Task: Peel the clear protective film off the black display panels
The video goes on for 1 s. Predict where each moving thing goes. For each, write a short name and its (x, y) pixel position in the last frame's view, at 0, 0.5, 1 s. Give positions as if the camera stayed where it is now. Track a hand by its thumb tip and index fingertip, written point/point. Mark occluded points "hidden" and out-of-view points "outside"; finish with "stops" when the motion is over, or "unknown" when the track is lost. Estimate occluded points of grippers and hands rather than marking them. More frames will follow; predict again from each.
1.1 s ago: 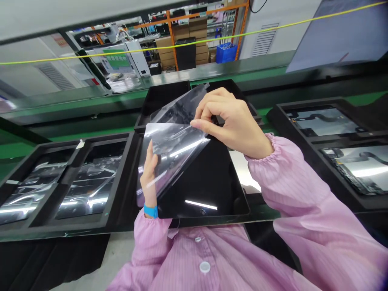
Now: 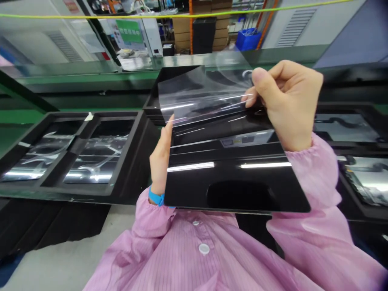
black display panel: (227, 158) (222, 164) (225, 167)
clear protective film: (206, 91) (207, 93) (199, 100)
left hand: (166, 127)/(180, 118) (167, 128)/(174, 119) (176, 132)/(182, 138)
right hand: (253, 67)/(263, 92) (246, 65)/(267, 90) (234, 94)/(242, 105)

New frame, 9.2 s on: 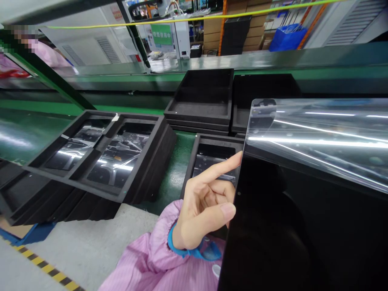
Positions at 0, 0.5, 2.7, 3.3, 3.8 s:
black display panel: (309, 226) (283, 226) (44, 55) (119, 147) (120, 152)
clear protective film: hidden (282, 140) (47, 54) hidden hidden
black display panel: (213, 164) (213, 164) (213, 164) (213, 187) (216, 200)
clear protective film: hidden hidden (212, 183) (214, 183) (222, 185)
left hand: (240, 207)/(243, 154) (207, 156)/(225, 147) (74, 141)/(1, 78) (128, 152)/(137, 136) (206, 192)/(196, 153)

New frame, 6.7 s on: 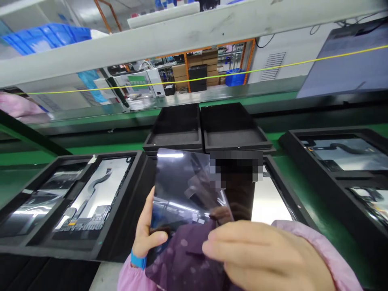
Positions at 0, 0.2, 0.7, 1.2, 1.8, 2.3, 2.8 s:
black display panel: (200, 218) (197, 213) (203, 214) (218, 221) (231, 239) (241, 230) (238, 219)
clear protective film: (188, 218) (192, 211) (187, 180) (200, 162) (211, 162) (215, 163) (219, 164)
left hand: (166, 227)/(156, 186) (172, 202)/(167, 173) (167, 181)/(168, 164) (168, 182)/(171, 163) (175, 181)/(180, 157) (184, 177)/(184, 155) (173, 173)/(187, 161)
right hand: (241, 282)/(222, 280) (235, 212)/(220, 221) (221, 172)/(224, 178) (237, 159)/(241, 167) (257, 159)/(270, 167) unknown

